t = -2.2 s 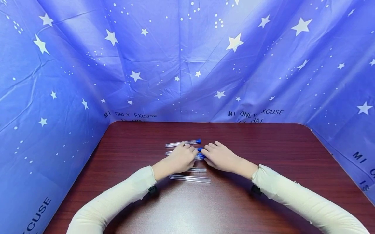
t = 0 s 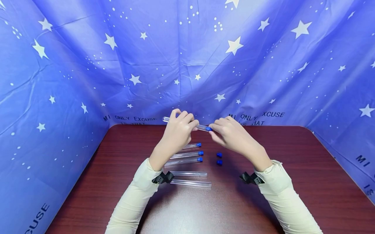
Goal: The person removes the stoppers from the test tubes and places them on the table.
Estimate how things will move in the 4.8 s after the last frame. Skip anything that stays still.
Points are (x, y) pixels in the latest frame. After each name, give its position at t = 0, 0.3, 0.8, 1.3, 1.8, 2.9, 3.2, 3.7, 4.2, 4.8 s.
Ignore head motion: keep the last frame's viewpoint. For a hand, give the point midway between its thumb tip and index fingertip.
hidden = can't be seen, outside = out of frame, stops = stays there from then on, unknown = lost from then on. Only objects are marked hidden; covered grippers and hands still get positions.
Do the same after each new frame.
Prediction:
clear test tube: (185, 124) (185, 125) (184, 127) (183, 129) (185, 129) (185, 127) (185, 127) (184, 128) stops
blue stopper: (209, 129) (209, 129) (207, 131) (206, 132) (208, 134) (210, 135) (209, 136) stops
right hand: (216, 131) (216, 131) (214, 132) (213, 133) (216, 134) (214, 139) stops

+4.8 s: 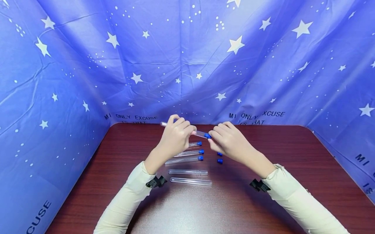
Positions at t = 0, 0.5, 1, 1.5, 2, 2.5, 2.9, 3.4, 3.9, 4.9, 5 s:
clear test tube: (184, 129) (184, 129) (184, 127) (184, 129) (184, 129) (184, 129) (184, 129) (185, 132) (186, 136) stops
blue stopper: (208, 136) (208, 137) (209, 136) (209, 137) (209, 137) (209, 136) (209, 134) (210, 136) (210, 140) (212, 142) (213, 142)
left hand: (199, 129) (200, 129) (201, 129) (201, 131) (201, 131) (201, 131) (201, 130) (202, 133) (203, 137) stops
right hand: (216, 136) (216, 141) (216, 143) (214, 143) (213, 141) (214, 138) (216, 135) (217, 136) (219, 140) (223, 144) (223, 144)

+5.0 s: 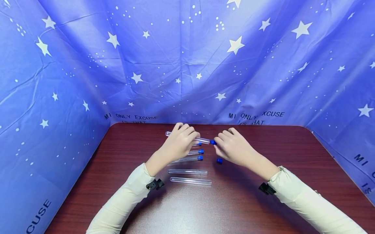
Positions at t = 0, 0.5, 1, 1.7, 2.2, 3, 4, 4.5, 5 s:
clear test tube: (188, 138) (187, 140) (187, 146) (186, 152) (186, 157) (185, 164) (185, 168) stops
blue stopper: (213, 142) (214, 144) (214, 148) (215, 158) (217, 162) (218, 165) stops
left hand: (203, 139) (203, 142) (202, 147) (200, 154) (200, 159) (200, 166) (199, 169) stops
right hand: (223, 144) (225, 146) (224, 149) (224, 159) (225, 163) (227, 166) stops

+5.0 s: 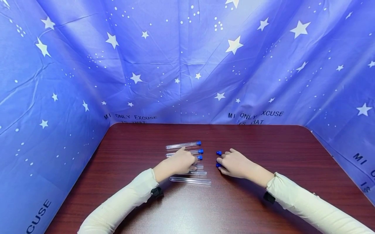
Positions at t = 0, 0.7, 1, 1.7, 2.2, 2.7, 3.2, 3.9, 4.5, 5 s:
clear test tube: (182, 160) (182, 160) (182, 160) (182, 160) (182, 160) (182, 160) (182, 160) (182, 157) (184, 139) (186, 131)
blue stopper: (200, 157) (200, 157) (200, 157) (200, 157) (200, 157) (199, 158) (199, 158) (200, 154) (205, 138) (208, 131)
left hand: (199, 169) (200, 168) (201, 163) (199, 156) (197, 156) (196, 156) (196, 157) (197, 155) (197, 140) (200, 131)
right hand: (226, 166) (224, 164) (221, 160) (209, 155) (207, 156) (206, 157) (206, 157) (207, 154) (211, 140) (214, 132)

